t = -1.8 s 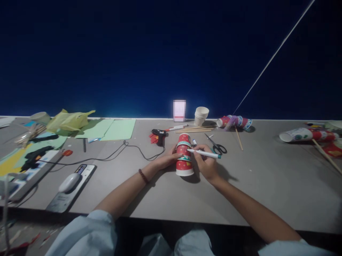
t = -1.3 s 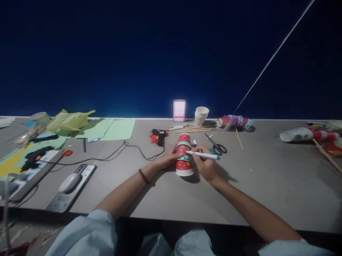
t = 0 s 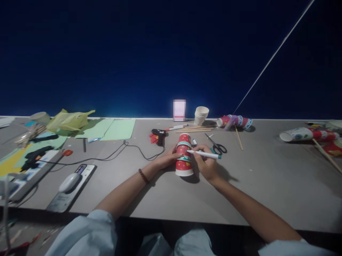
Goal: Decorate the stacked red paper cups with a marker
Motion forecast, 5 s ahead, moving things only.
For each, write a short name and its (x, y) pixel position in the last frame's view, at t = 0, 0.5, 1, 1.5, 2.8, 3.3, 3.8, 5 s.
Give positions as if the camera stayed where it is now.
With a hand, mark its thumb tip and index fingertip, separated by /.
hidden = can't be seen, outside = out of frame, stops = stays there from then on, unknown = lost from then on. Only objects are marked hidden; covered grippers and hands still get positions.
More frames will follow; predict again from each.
left hand: (183, 155)/(186, 145) (183, 155)/(186, 144) (183, 155)/(186, 144) (182, 154)/(186, 146) (182, 156)/(184, 141) (183, 152)/(185, 141) (182, 151)/(182, 139) (182, 151)/(181, 139)

